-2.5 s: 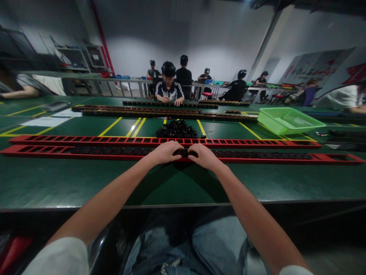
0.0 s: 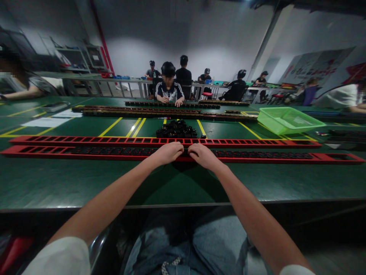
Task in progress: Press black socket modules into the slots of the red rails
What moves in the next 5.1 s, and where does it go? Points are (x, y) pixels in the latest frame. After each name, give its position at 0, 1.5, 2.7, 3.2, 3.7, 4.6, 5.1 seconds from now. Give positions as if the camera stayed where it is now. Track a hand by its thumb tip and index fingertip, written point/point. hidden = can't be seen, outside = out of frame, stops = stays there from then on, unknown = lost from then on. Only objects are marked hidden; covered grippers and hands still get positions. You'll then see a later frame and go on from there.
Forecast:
left hand: (182, 152)/(182, 154) (181, 153)/(180, 154) (180, 152)/(181, 153) (180, 152)/(180, 153) (182, 153)/(183, 154) (185, 161)/(190, 151) (185, 161)/(189, 150)

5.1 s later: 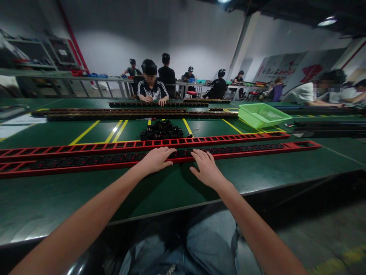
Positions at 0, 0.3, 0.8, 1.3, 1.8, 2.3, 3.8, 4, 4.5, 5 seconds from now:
red rail filled with black socket modules: (169, 157) (169, 157) (169, 157) (168, 155) (168, 159) (161, 155) stops
left hand: (172, 162)/(176, 150) (173, 163)/(176, 150) (172, 162)/(175, 150) (156, 162)/(155, 153) (183, 161)/(186, 149) (180, 163)/(185, 154) (182, 162)/(187, 152) (182, 164)/(187, 152) (185, 169)/(191, 159) (186, 170)/(188, 163)

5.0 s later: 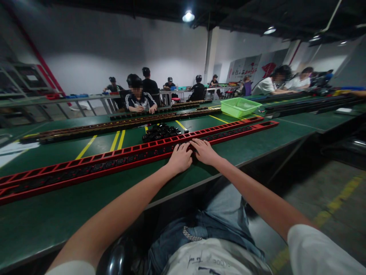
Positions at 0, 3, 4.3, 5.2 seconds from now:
left hand: (191, 158)/(191, 152) (192, 158)/(187, 145) (193, 158)/(193, 151) (193, 159)/(193, 154)
right hand: (196, 152)/(189, 142) (225, 134)/(220, 119) (207, 152)/(204, 144) (206, 153)/(203, 144)

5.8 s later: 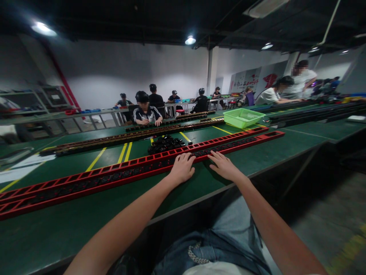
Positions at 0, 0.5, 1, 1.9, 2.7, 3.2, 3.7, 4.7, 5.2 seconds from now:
red rail filled with black socket modules: (172, 161) (172, 163) (177, 167) stops
left hand: (193, 168)/(194, 157) (190, 165)/(183, 159) (185, 172)/(176, 165) (191, 170)/(192, 157) stops

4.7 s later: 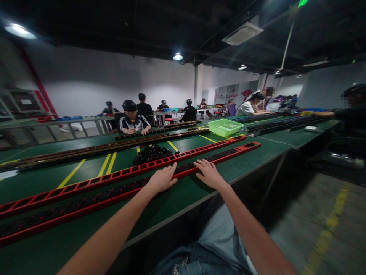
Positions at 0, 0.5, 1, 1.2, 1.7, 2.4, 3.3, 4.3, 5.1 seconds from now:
left hand: (176, 179)/(177, 163) (177, 179)/(179, 165) (177, 179)/(179, 165) (176, 179)/(179, 166) (177, 176)/(176, 166) (175, 179)/(170, 174) (176, 180)/(172, 175) (176, 180)/(172, 175) (171, 185)/(165, 178)

